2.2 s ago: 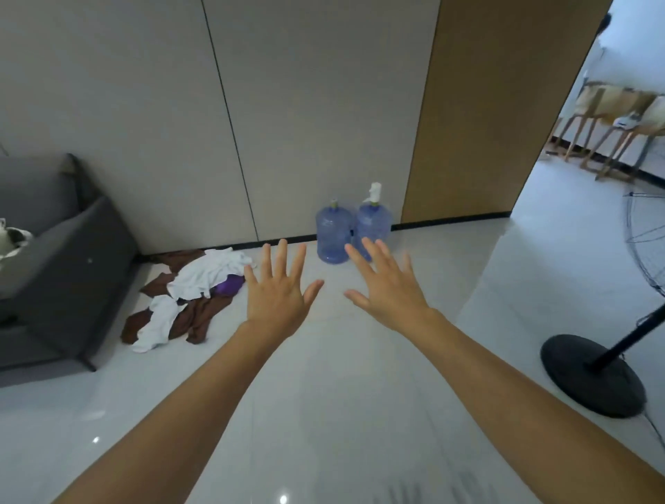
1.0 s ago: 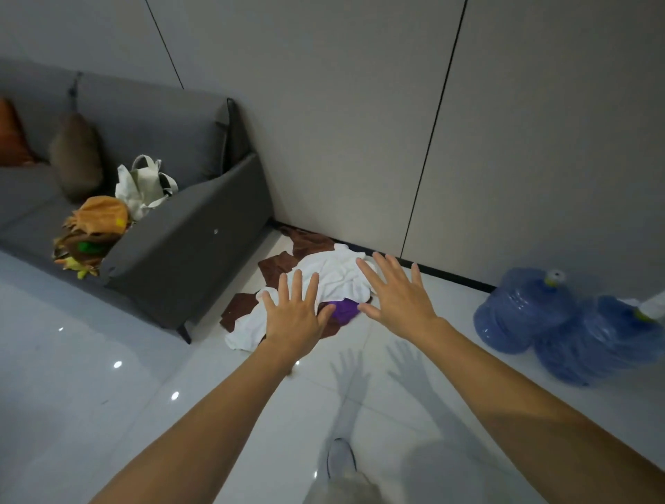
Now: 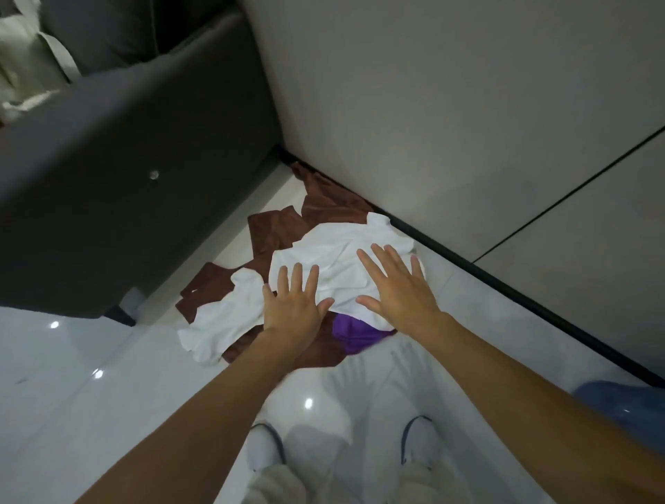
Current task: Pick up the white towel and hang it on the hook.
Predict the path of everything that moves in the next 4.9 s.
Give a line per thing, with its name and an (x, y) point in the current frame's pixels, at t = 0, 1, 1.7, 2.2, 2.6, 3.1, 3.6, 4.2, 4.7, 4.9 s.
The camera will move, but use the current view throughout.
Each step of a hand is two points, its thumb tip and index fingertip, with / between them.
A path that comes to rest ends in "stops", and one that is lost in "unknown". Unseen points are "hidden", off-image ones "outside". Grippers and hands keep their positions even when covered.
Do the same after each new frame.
white towel: (330, 253) (333, 257) (320, 264) (318, 260) (314, 261) (324, 269) (320, 266) stops
left hand: (332, 296)/(315, 262) (328, 255)/(327, 258) (294, 234)/(294, 232) (301, 228)/(303, 238) (277, 230)/(274, 231) (319, 241)/(316, 247) (319, 237)/(313, 245) (308, 239)/(310, 237) (315, 242)/(318, 238) (306, 238)/(310, 235)
right hand: (353, 298)/(360, 250) (341, 273)/(345, 245) (349, 257)/(358, 262) (336, 252)/(343, 256) (340, 255)/(339, 251) (332, 254)/(337, 246) (325, 259)/(331, 259) (332, 254)/(323, 253) (334, 257)/(323, 258) (322, 264)/(321, 261)

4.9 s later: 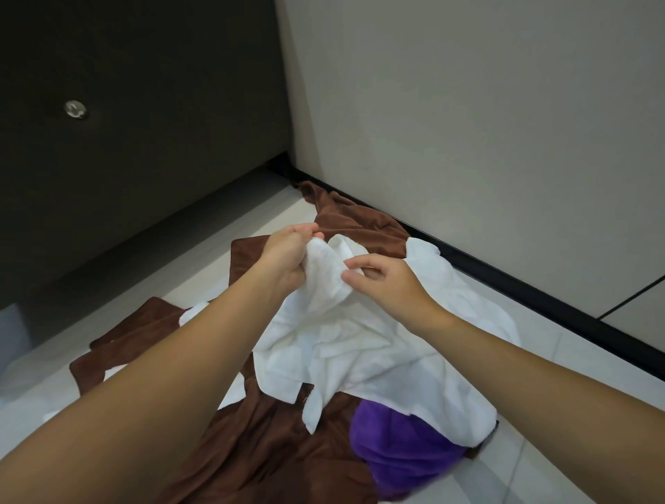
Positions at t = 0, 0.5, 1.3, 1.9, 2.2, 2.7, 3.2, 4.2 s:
white towel: (330, 279) (344, 286) (370, 318) (353, 272) (355, 288) (356, 286) (359, 293) (377, 287)
left hand: (313, 231)/(321, 228) (339, 228)/(338, 240) (296, 282)/(286, 278) (232, 205)/(226, 197) (243, 238)/(242, 233) (253, 224)/(253, 217) (302, 199)/(301, 210) (368, 248)/(356, 254)
right hand: (343, 273)/(341, 266) (376, 261)/(375, 262) (500, 277)/(474, 268) (469, 214)/(462, 222) (464, 244)/(456, 252) (474, 274)/(462, 270) (469, 289)/(464, 290) (386, 244)/(386, 240)

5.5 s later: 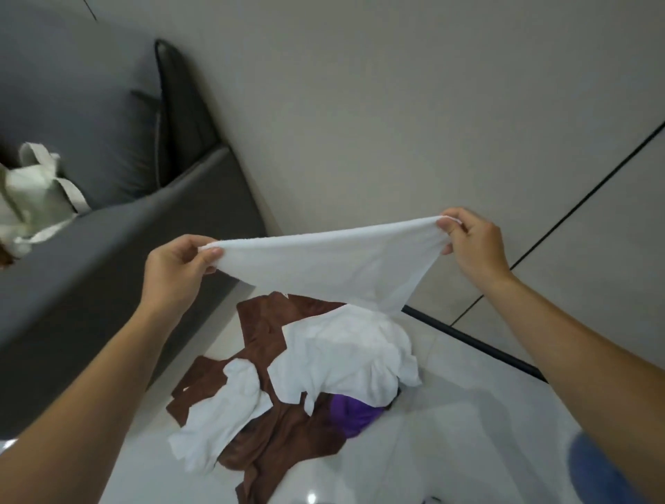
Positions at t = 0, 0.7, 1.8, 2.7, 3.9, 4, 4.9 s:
white towel: (348, 265) (477, 244) hidden hidden hidden hidden hidden
left hand: (220, 245)/(221, 243) outside unknown
right hand: (443, 217)/(439, 222) outside unknown

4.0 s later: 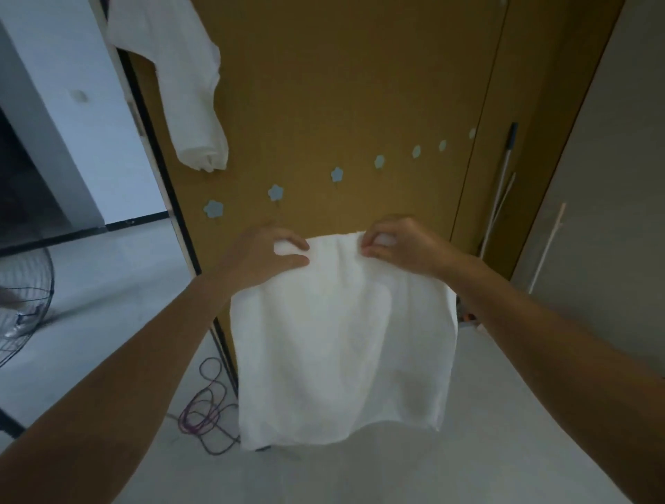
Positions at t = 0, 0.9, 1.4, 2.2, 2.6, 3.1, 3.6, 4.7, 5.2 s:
white towel: (341, 338) (324, 139) (318, 91) (275, 59) (278, 53) (284, 62) (289, 64) (319, 109) hidden
left hand: (310, 260)/(311, 251) (276, 91)/(298, 103) (270, 10)/(281, 10) outside outside outside (285, 3)/outside (332, 256)/(288, 247) outside
right hand: (363, 251)/(363, 250) (317, 91)/(314, 89) (296, 13)/(292, 7) outside outside outside (287, 16)/(280, 29) (331, 257)/(316, 227) outside

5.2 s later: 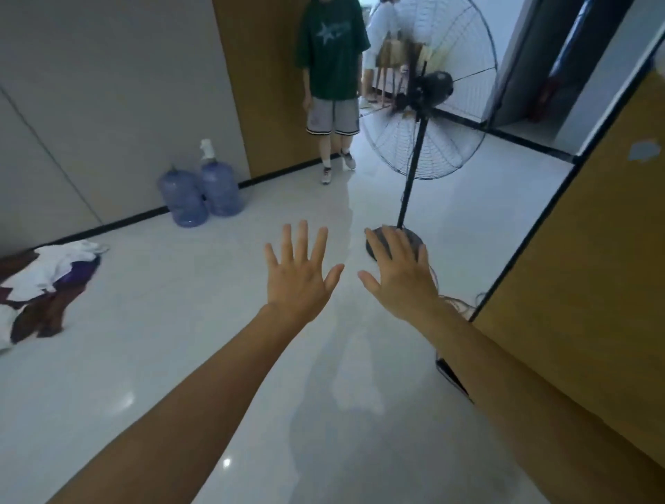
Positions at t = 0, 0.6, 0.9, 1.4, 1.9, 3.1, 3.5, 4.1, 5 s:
white towel: (47, 268) (47, 268) (47, 268) (47, 268) (47, 268) (47, 268) (35, 276) (26, 275) (16, 274)
left hand: (340, 262)/(321, 223) (44, 259)/(15, 236) (4, 233)/outside outside outside (34, 274)/(25, 278) (33, 276)/(25, 280) outside/(1, 264) outside
right hand: (359, 275)/(369, 239) (79, 250)/(76, 216) (31, 224)/(25, 195) outside outside (35, 269)/(25, 263) (36, 270)/(31, 267) (35, 266)/(34, 265) (26, 260)/(34, 260)

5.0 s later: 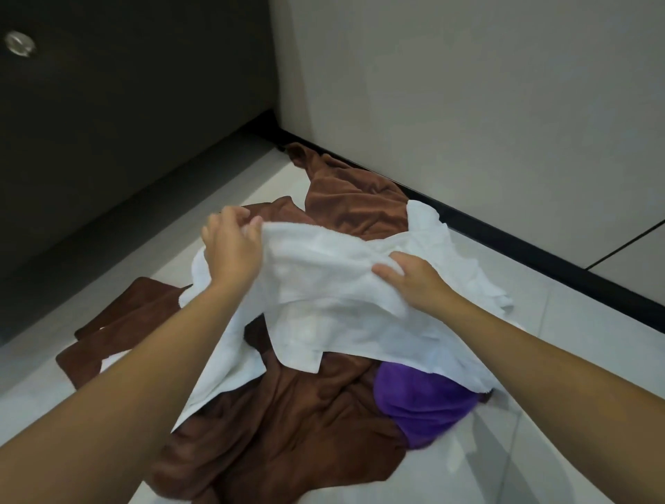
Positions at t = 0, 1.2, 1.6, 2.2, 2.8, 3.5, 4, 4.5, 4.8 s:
white towel: (322, 270) (352, 271) (347, 305) (329, 276) (361, 306) (342, 305) (333, 311) (338, 308) (341, 308)
left hand: (255, 215)/(249, 215) (333, 228)/(326, 225) (370, 230)/(370, 244) (226, 188)/(218, 202) (399, 230)/(391, 272) (360, 236)/(367, 250) (357, 257)/(352, 239) (332, 268)/(323, 278) (284, 266)/(278, 283)
right hand: (373, 263)/(387, 278) (380, 229)/(377, 246) (350, 242)/(351, 261) (405, 252)/(405, 249) (387, 224)/(390, 224) (356, 243)/(345, 226) (346, 261)/(361, 268) (424, 216)/(431, 222) (441, 218)/(455, 229)

